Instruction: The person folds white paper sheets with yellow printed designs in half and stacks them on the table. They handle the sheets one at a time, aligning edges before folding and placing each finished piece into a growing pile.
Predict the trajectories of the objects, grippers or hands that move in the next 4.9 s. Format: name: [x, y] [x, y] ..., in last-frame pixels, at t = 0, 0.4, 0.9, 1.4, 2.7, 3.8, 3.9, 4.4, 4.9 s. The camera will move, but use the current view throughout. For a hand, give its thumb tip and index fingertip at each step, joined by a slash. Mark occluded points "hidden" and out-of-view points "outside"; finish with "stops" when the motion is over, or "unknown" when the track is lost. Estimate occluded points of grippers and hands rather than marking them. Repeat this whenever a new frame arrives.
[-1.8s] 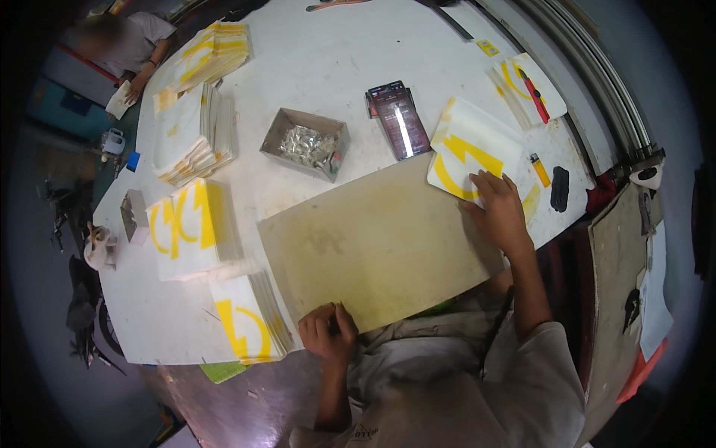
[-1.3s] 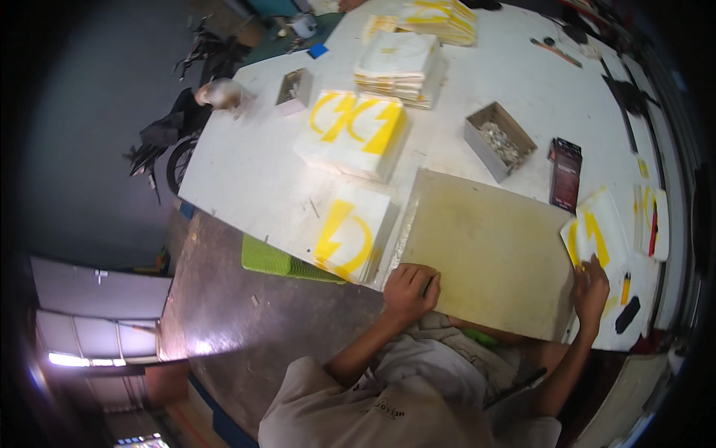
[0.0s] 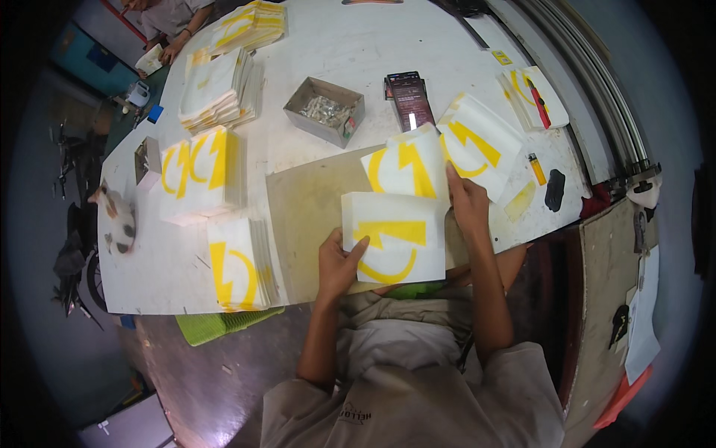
white sheet with yellow logo: [395, 237] [374, 246] [363, 240] [370, 259] [391, 248] [388, 221] [385, 217] [380, 208] [369, 213]
white sheet with yellow logo: [407, 164] [461, 157] [477, 144] [475, 153] stops
left hand: [366, 238]/[361, 230] [346, 256]/[341, 242] [346, 249]/[342, 232] [356, 282]/[359, 255] [341, 250]/[330, 252] [348, 229]/[360, 205] [354, 240]/[357, 200] [364, 237]/[339, 205] [379, 256]/[381, 237]
right hand: [442, 179]/[448, 186] [516, 169]/[522, 159] [497, 165]/[505, 156] [408, 225]/[407, 208] [438, 229]/[427, 222] [436, 201]/[425, 200] [438, 194]/[425, 192] [421, 225]/[430, 187] [405, 218]/[419, 191]

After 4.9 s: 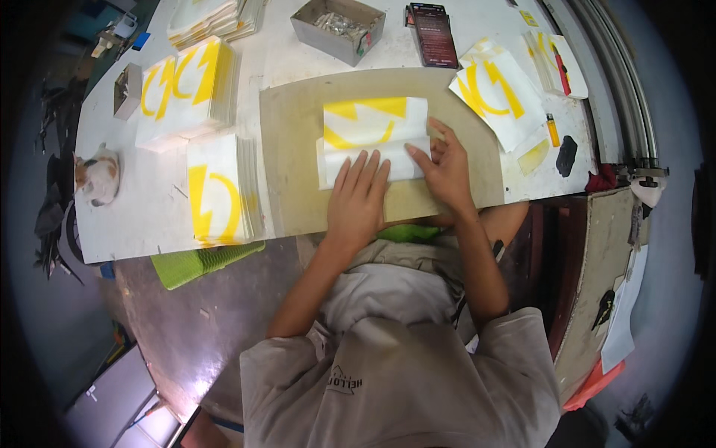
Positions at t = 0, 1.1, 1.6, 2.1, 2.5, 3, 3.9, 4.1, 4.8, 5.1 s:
left hand: [381, 187]/[386, 166] [374, 218]/[362, 179] [374, 214]/[365, 168] [372, 217]/[353, 166] [352, 208]/[347, 165] [353, 201]/[346, 167] [362, 217]/[357, 186] [365, 214]/[359, 184] [361, 197]/[352, 177] [359, 192]/[343, 122]
right hand: [413, 150]/[430, 123] [400, 207]/[399, 183] [384, 202]/[380, 172] [376, 201]/[375, 168] [369, 203]/[367, 171] [401, 215]/[409, 196] [378, 203]/[378, 174] [361, 168]/[354, 134] unknown

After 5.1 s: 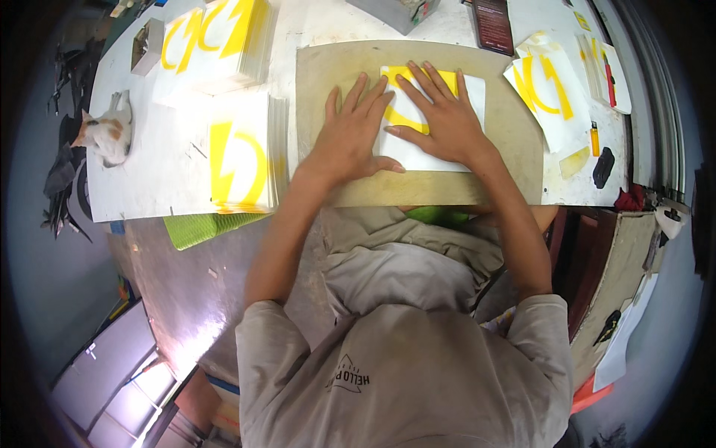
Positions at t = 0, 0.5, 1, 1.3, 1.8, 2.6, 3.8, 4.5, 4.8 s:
white sheet with yellow logo: [430, 119] [424, 119] [431, 121] [429, 122] [428, 125] [426, 125] [423, 121] [427, 123] [438, 135]
translucent yellowish scraper: [574, 162] [574, 162] [574, 162] [575, 161] [481, 182] [501, 172] [500, 103] [512, 126] [512, 126]
left hand: [397, 170]/[389, 93] [386, 171]/[384, 72] [387, 179]/[377, 76] [399, 183]/[372, 87] [412, 163]/[371, 90] [406, 174]/[373, 89] [400, 178]/[378, 89] [401, 164]/[417, 142] [411, 168]/[424, 143]
right hand: [395, 131]/[402, 77] [435, 116]/[471, 88] [560, 183]/[564, 187] [566, 156]/[577, 174] [490, 201]/[504, 186] [493, 193]/[502, 176] [495, 124]/[506, 106] [463, 163]/[459, 147] [469, 165]/[459, 146]

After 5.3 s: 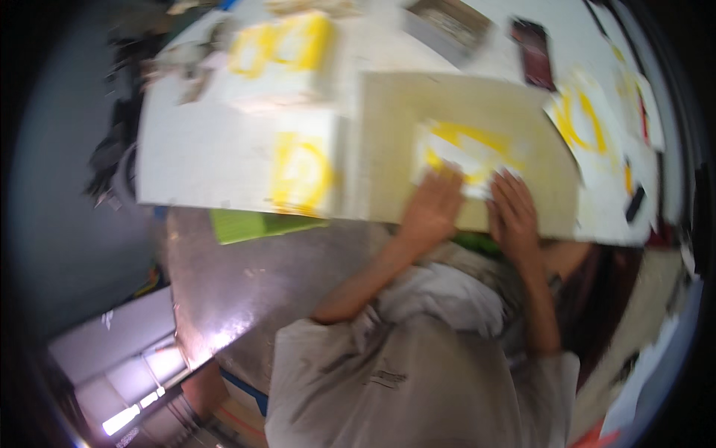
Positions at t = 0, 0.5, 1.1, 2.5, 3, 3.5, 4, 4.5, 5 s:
translucent yellowish scraper: [550, 161] [550, 161] [550, 161] [550, 161] [550, 161] [555, 172] [516, 184] [479, 163] [467, 238]
left hand: [457, 207]/[462, 182] [453, 211]/[458, 192] [452, 209]/[459, 192] [446, 184]/[454, 145] [447, 185]/[447, 133] [455, 191]/[442, 139] [458, 192]/[442, 141] [511, 122]/[493, 134] [468, 175]/[474, 149]
right hand: [495, 203]/[493, 184] [488, 217]/[489, 199] [487, 217]/[489, 199] [491, 173]/[493, 154] [481, 174]/[491, 148] [535, 174]/[546, 170] [512, 201]/[518, 192] [460, 179]/[468, 162] [469, 261]/[468, 247]

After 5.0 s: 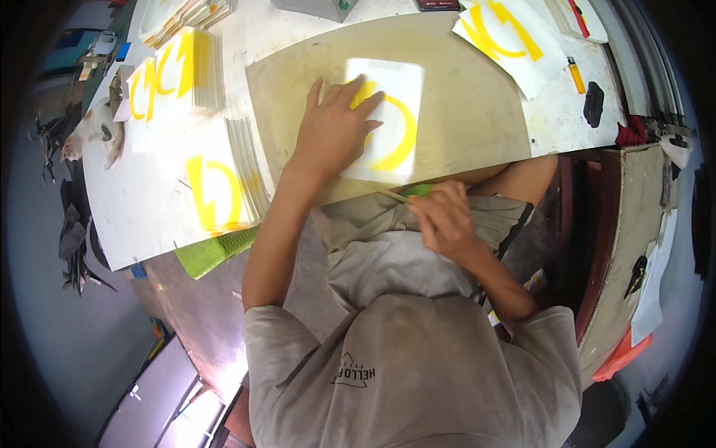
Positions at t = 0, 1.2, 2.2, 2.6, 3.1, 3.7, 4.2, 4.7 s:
white sheet with yellow logo: [380, 121] [377, 128] [366, 115] [197, 140] [223, 174] [218, 182] stops
translucent yellowish scraper: [394, 196] [386, 166] [475, 113] [456, 110] [462, 118] stops
left hand: [383, 126]/[381, 97] [385, 167]/[384, 122] [394, 166]/[388, 143] [225, 212]/[225, 194] [260, 225]/[243, 217] [343, 214]/[324, 192] [397, 211]/[386, 189] [413, 212]/[406, 189]
right hand: [417, 216]/[409, 202] [417, 175]/[405, 158] [498, 127]/[505, 112] [482, 120]/[489, 101] [506, 85]/[518, 65] [515, 73]/[522, 57] [521, 68]/[524, 56] [530, 61]/[532, 68]

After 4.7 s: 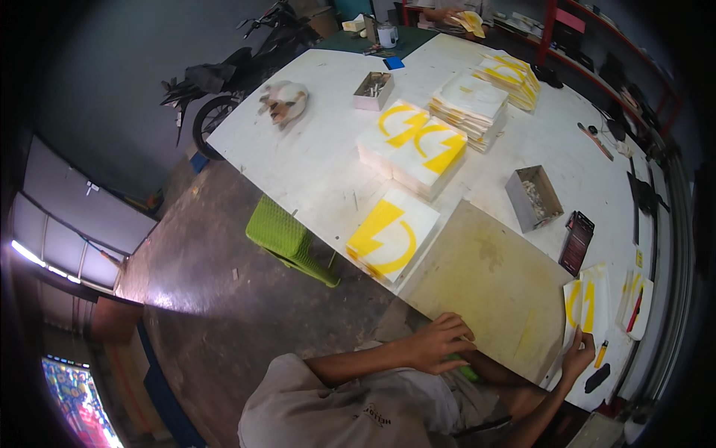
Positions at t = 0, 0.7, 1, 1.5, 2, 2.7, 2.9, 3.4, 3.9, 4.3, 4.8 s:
white sheet with yellow logo: [582, 307] [480, 303] [465, 300] [454, 309] [474, 301] [468, 313] [470, 319] [479, 308] [493, 315] [486, 320] [490, 306]
white sheet with yellow logo: hidden [554, 284] [554, 284] [528, 262] [612, 297] [588, 303] [589, 298] stops
left hand: [463, 362]/[474, 347] [478, 288]/[482, 288] [453, 285]/[455, 286] [445, 292]/[449, 293] [434, 288]/[439, 286] [443, 293]/[447, 290] [448, 286]/[450, 291] [453, 280]/[458, 284] [465, 298]/[473, 286] [450, 284]/[446, 267] [470, 281]/[479, 283]
right hand: [582, 330]/[580, 335] [470, 354]/[480, 350] [531, 323]/[544, 320] [527, 294]/[537, 287] [584, 327]/[592, 325] [578, 340]/[586, 330] [587, 343]/[606, 328] [511, 319]/[512, 317] [521, 343]/[522, 336] [515, 333]/[511, 325] [517, 324]/[508, 312]

